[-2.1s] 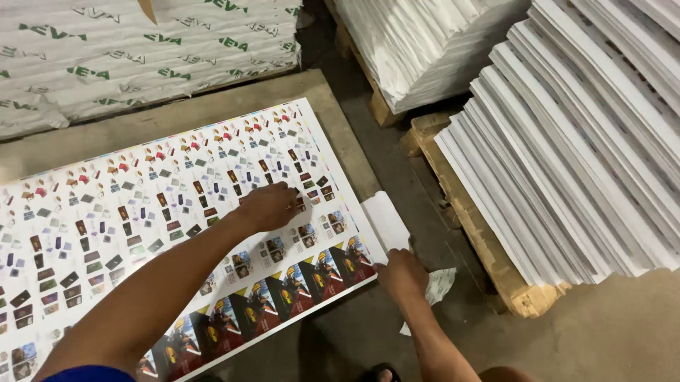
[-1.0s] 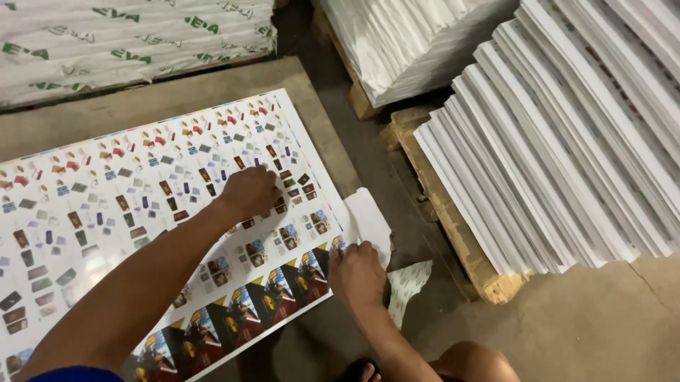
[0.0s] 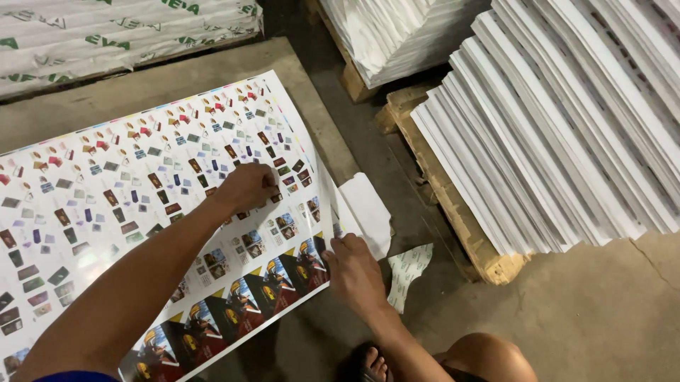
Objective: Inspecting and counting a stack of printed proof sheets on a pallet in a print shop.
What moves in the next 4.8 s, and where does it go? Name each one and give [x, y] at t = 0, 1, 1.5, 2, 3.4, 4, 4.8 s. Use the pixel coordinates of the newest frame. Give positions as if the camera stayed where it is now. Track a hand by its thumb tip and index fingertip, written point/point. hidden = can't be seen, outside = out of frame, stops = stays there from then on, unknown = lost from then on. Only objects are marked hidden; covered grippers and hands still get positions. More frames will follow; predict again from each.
stack of colourful printed proof sheets: [161, 225] [161, 230] [154, 230] [151, 230] [137, 235] [120, 245] [105, 262]
left hand: [274, 192]/[269, 186] [274, 186]/[271, 179] [271, 187]/[268, 178] [272, 185]/[264, 182] [245, 131]/[270, 149] [238, 124]/[272, 155] [264, 138]/[267, 160]
right hand: [324, 253]/[331, 249] [343, 256]/[350, 250] [339, 256]/[345, 252] [310, 276]/[306, 268] [332, 274]/[334, 268] [322, 279]/[316, 262] [326, 277]/[319, 261]

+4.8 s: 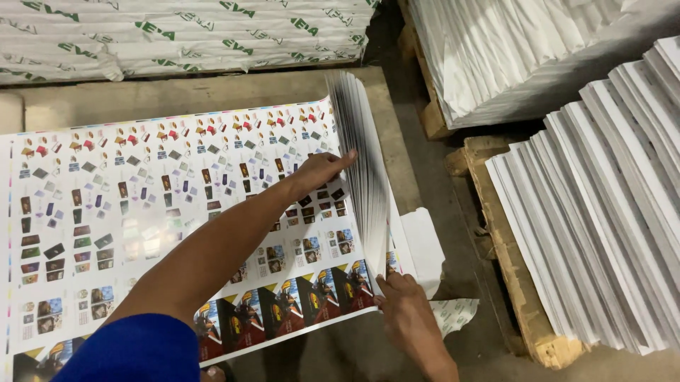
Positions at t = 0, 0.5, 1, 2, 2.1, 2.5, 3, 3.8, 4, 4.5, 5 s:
left hand: [352, 155]/[343, 174] [355, 162]/[343, 175] [357, 164]/[343, 176] [341, 171]/[327, 149] [336, 172]/[310, 131] [341, 143]/[341, 146] [357, 158]/[339, 148] [355, 159]/[337, 148] [349, 161]/[337, 148] [356, 159]/[339, 146] [354, 161]/[337, 148]
right hand: [379, 302]/[375, 284] [377, 300]/[377, 282] [378, 300]/[375, 281] [368, 289]/[396, 281] [374, 275]/[395, 285] [388, 308]/[377, 302] [377, 301]/[371, 282] [377, 296]/[372, 280] [380, 302]/[374, 291] [370, 296]/[371, 280] [370, 298]/[371, 279]

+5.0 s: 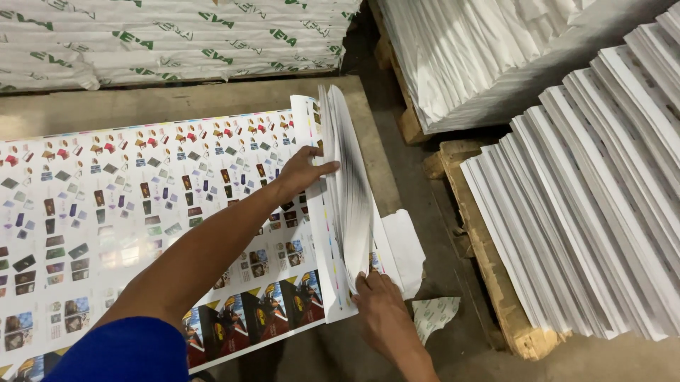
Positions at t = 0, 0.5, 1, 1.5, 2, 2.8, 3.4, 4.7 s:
left hand: [337, 166]/[321, 154] [323, 167]/[309, 152] [321, 142]/[331, 157] [339, 161]/[323, 157] [339, 162]/[322, 157] [331, 152]/[323, 146] [340, 167]/[322, 143] [321, 169]/[328, 144]
right hand: [356, 300]/[357, 281] [345, 293]/[373, 283] [361, 303]/[358, 280] [362, 304]/[356, 283] [362, 301]/[358, 281] [362, 303]/[354, 285] [363, 302]/[357, 283] [366, 291]/[366, 285]

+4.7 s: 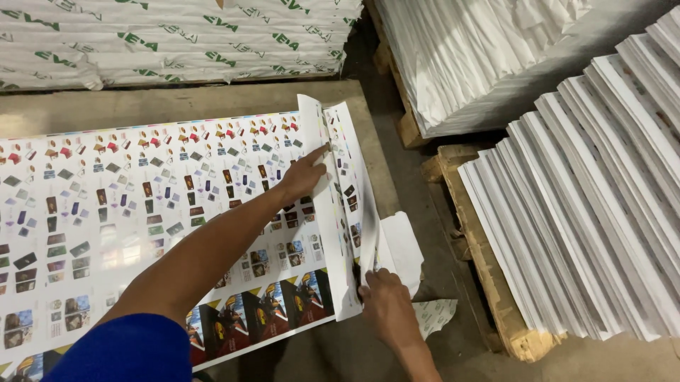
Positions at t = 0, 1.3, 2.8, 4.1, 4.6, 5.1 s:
left hand: [321, 170]/[327, 146] [341, 171]/[320, 147] [337, 157]/[321, 149] [329, 166]/[320, 153] [319, 166]/[298, 126] [336, 154]/[322, 153]
right hand: [365, 290]/[365, 284] [366, 303]/[358, 285] [358, 300]/[354, 291] [356, 303]/[352, 292] [344, 279]/[371, 298] [362, 307]/[352, 293]

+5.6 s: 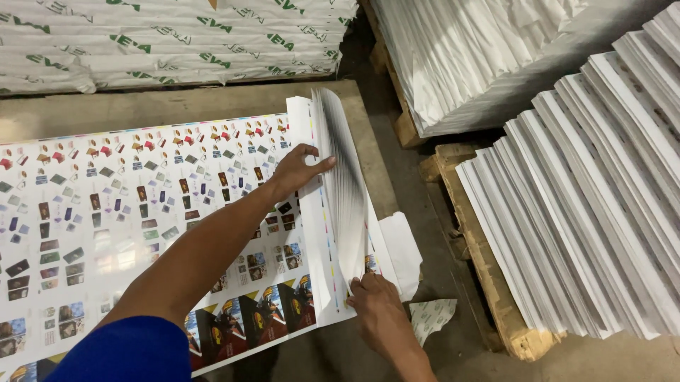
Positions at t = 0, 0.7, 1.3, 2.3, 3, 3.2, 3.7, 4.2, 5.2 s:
left hand: [332, 162]/[318, 155] [318, 169]/[303, 142] [332, 160]/[318, 150] [322, 174]/[310, 146] [333, 163]/[316, 146] [335, 164]/[317, 147] [325, 173]/[311, 146] [329, 155]/[330, 153] [323, 172]/[313, 144]
right hand: [353, 302]/[350, 290] [339, 282]/[369, 286] [358, 307]/[350, 293] [353, 304]/[352, 289] [353, 303]/[350, 289] [352, 302]/[350, 289] [351, 301]/[352, 288] [365, 311]/[357, 304] [343, 295]/[360, 290]

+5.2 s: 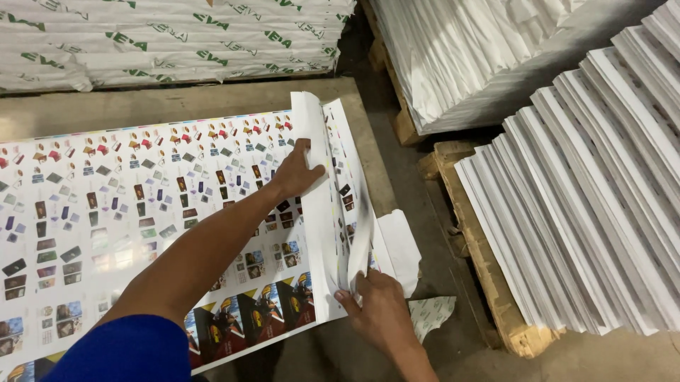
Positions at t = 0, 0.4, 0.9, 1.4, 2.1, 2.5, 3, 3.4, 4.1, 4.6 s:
left hand: [319, 170]/[308, 143] [323, 149]/[323, 152] [333, 165]/[319, 155] [328, 168]/[314, 149] [313, 163]/[323, 160] [330, 155]/[316, 165] [332, 166]/[317, 161] [331, 167]/[315, 157] [313, 158]/[322, 152] [333, 161]/[317, 156]
right hand: [340, 293]/[358, 288] [357, 298]/[352, 297] [354, 301]/[349, 292] [353, 300]/[350, 286] [364, 296]/[358, 292] [362, 308]/[350, 299] [363, 308]/[349, 299] [357, 302]/[351, 287] [364, 296]/[361, 293] [356, 303]/[348, 293]

